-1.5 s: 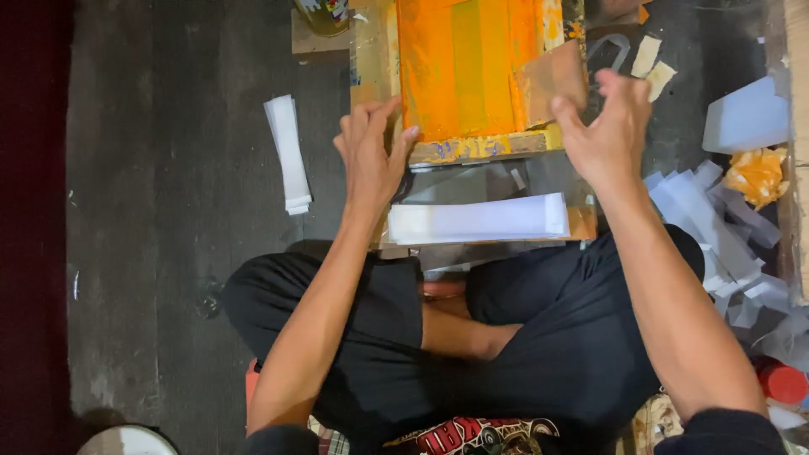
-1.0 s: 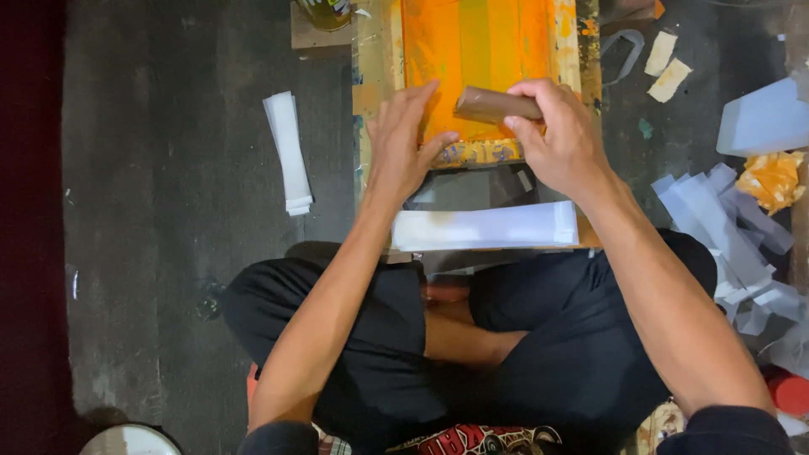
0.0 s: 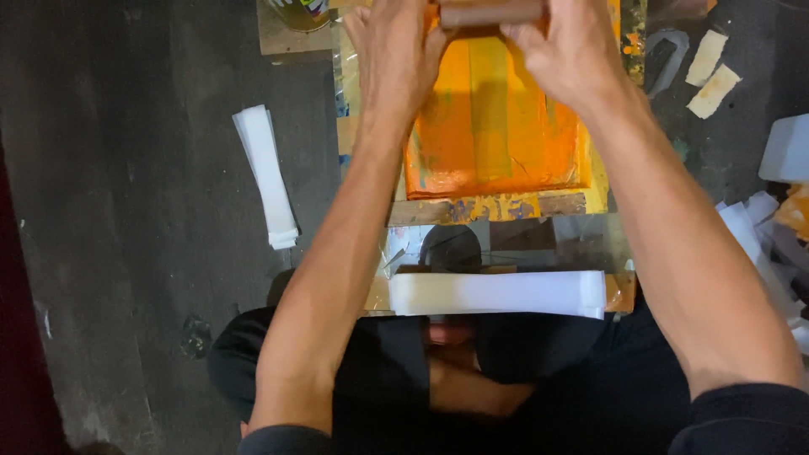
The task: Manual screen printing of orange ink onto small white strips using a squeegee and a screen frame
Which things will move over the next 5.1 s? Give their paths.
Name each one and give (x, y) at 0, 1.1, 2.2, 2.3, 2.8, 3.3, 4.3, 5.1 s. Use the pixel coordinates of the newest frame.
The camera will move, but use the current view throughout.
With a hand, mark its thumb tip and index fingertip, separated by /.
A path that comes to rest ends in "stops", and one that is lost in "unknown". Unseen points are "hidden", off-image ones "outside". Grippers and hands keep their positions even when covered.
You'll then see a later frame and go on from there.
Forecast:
wooden squeegee: (490, 18) (489, 164) (484, 156) (495, 151) (489, 28) (488, 82) (487, 164) (486, 168)
left hand: (434, 24)/outside (457, 181)/(445, 174) (456, 182)/(439, 166) (459, 169)/(443, 148) (463, 47)/(443, 22) (437, 98)/(444, 84) (458, 182)/(438, 176) (458, 185)/(444, 171)
right hand: (508, 28)/outside (504, 186)/(515, 164) (505, 176)/(531, 142) (504, 180)/(518, 121) (500, 49)/outside (521, 87)/(515, 61) (508, 182)/(521, 136) (509, 188)/(518, 143)

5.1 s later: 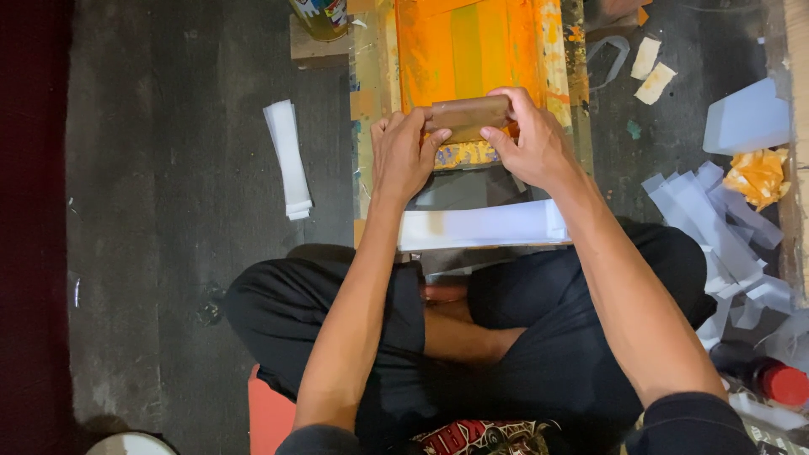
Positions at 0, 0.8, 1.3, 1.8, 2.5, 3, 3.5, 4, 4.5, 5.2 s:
wooden squeegee: (468, 118) (468, 39) (464, 53) (474, 126) (476, 127) (477, 127) (475, 127) (477, 118) (468, 38) (474, 108)
left hand: (445, 128)/(435, 122) (444, 65)/(431, 52) (422, 63)/(434, 50) (447, 139)/(450, 132) (457, 141)/(442, 141) (455, 143)/(445, 138) (455, 142)/(443, 139) (454, 135)/(437, 132) (440, 52)/(426, 54) (435, 121)/(443, 105)
right hand: (485, 129)/(491, 96) (483, 63)/(486, 25) (488, 51)/(485, 33) (492, 141)/(483, 117) (483, 139)/(493, 119) (483, 139)/(494, 122) (484, 140)/(495, 122) (484, 135)/(493, 102) (477, 54)/(490, 27) (489, 113)/(492, 91)

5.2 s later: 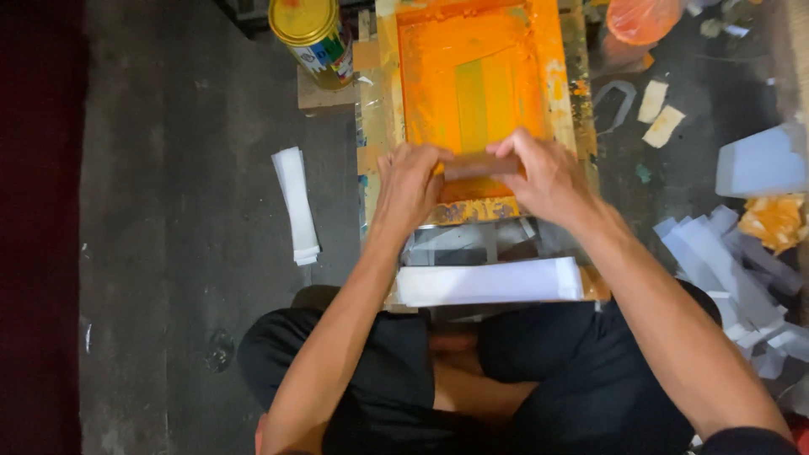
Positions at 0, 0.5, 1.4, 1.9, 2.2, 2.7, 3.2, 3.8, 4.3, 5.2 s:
wooden squeegee: (482, 166) (488, 185) (486, 186) (487, 188) (480, 165) (472, 81) (472, 114) (482, 183) (479, 176) (479, 172)
left hand: (442, 176)/(450, 161) (459, 200)/(449, 189) (460, 200)/(450, 196) (460, 201)/(453, 194) (444, 184)/(442, 174) (442, 94)/(434, 93) (430, 124)/(441, 113) (451, 197)/(448, 180) (454, 190)/(444, 175) (454, 188)/(446, 174)
right hand: (497, 171)/(499, 152) (499, 200)/(499, 179) (497, 198)/(501, 178) (498, 201)/(502, 180) (494, 180)/(500, 153) (484, 92)/(495, 67) (501, 119)/(496, 100) (501, 198)/(500, 183) (494, 187)/(498, 163) (491, 185)/(495, 143)

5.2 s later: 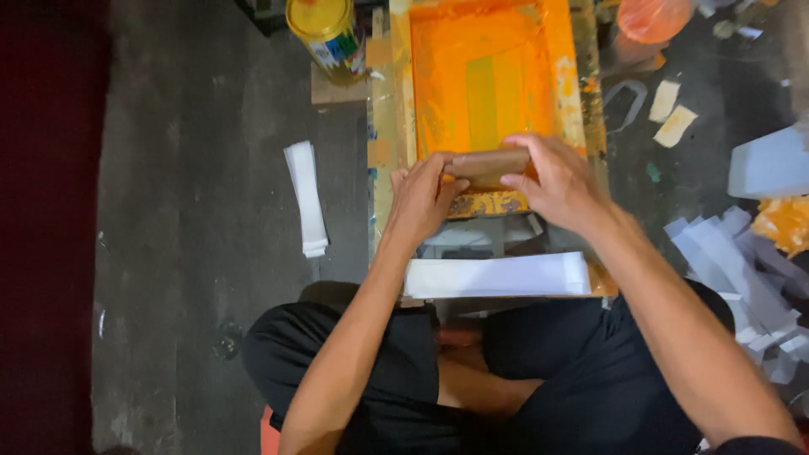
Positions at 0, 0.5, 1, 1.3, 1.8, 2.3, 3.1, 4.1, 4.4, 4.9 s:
wooden squeegee: (488, 166) (455, 16) (456, 39) (471, 147) (489, 235) (492, 216) (490, 211) (452, 21) (462, 98) (484, 246)
left hand: (463, 182)/(455, 167) (452, 106)/(449, 95) (437, 111)/(452, 94) (447, 166)/(454, 150) (457, 187)/(453, 171) (460, 186)/(448, 173) (461, 188)/(452, 174) (435, 98)/(447, 79) (442, 143)/(451, 134) (454, 197)/(457, 182)
right hand: (500, 179)/(505, 137) (494, 102)/(507, 72) (509, 103)/(503, 80) (507, 159)/(501, 141) (503, 187)/(497, 161) (499, 186)/(500, 155) (499, 188)/(501, 158) (508, 90)/(501, 69) (514, 137)/(503, 130) (512, 198)/(505, 185)

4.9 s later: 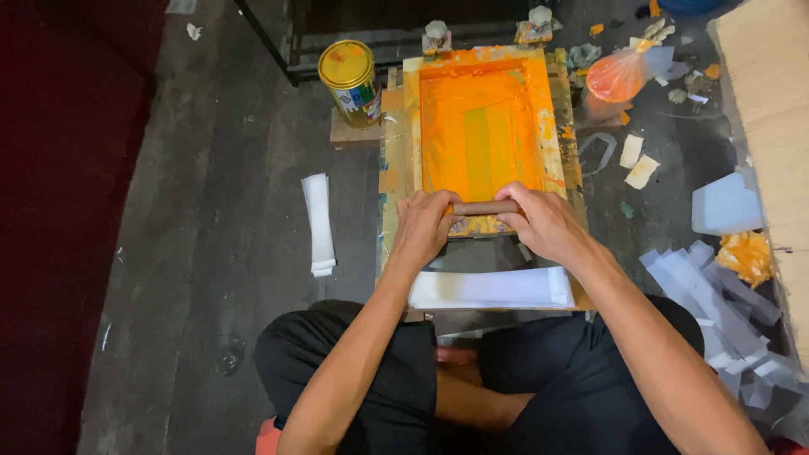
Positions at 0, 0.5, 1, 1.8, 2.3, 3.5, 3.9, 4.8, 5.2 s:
wooden squeegee: (485, 207) (482, 204) (524, 180) (554, 176) stops
orange-inked screen frame: (482, 140) (482, 140) (482, 140) (482, 140) (491, 118) (491, 117) (484, 142) stops
translucent white strip: hidden hidden hidden hidden (485, 215) (477, 241) (459, 199) (308, 196) (323, 211)
left hand: (455, 218)/(458, 205) (463, 214)/(456, 205) (449, 219)/(404, 187) (432, 243)/(405, 209) (413, 194)/(391, 165) (420, 193)/(395, 163) (424, 240)/(408, 212) (316, 214)/(319, 216) (321, 219)/(323, 223)
right hand: (504, 217)/(499, 205) (494, 213)/(495, 195) (527, 199)/(544, 185) (565, 199)/(596, 183) (497, 262)/(494, 254) (523, 232)/(518, 230) (540, 174)/(532, 167) (324, 228)/(330, 212) (328, 234)/(339, 229)

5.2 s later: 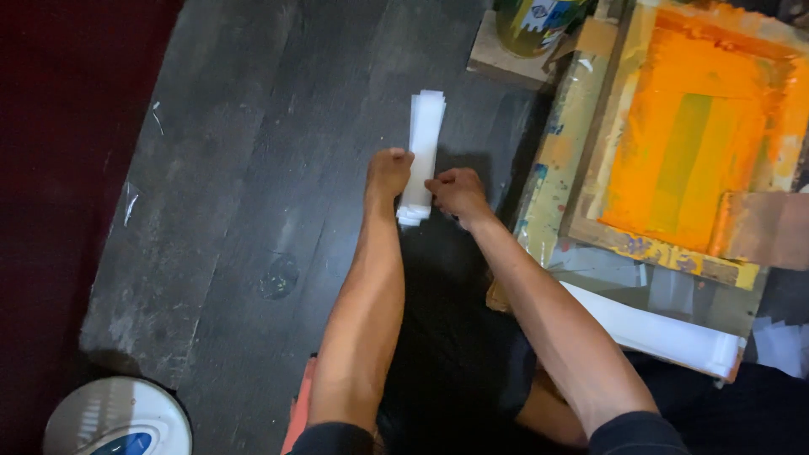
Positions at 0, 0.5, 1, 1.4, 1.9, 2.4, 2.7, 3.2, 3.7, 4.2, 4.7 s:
orange-inked screen frame: (695, 142) (695, 142) (695, 142) (695, 142) (695, 142) (695, 142) (695, 142) (695, 142) (695, 142) (779, 126) (801, 111)
stack of white strips: (651, 332) (651, 332) (651, 332) (640, 341) (642, 340) (639, 335) stops
translucent white strip: hidden hidden hidden hidden hidden hidden (706, 373) (727, 335) (769, 364) (707, 256) (709, 229)
left hand: (414, 156)/(410, 159) (410, 146)/(408, 147) (587, 276)/(591, 270) (580, 342)/(607, 307) (608, 330)/(605, 301) (597, 317)/(598, 301) (667, 347)/(665, 321) (645, 297)/(648, 295) (579, 250)/(565, 226) (692, 201)/(670, 151) (719, 179)/(692, 127)
right hand: (428, 183)/(436, 179) (467, 175)/(463, 164) (646, 275)/(637, 257) (660, 371)/(666, 331) (687, 352)/(686, 331) (703, 342)/(701, 333) (728, 361)/(725, 353) (795, 350)/(796, 336) outside/(806, 353) (762, 347)/(729, 303) (631, 297)/(606, 261)

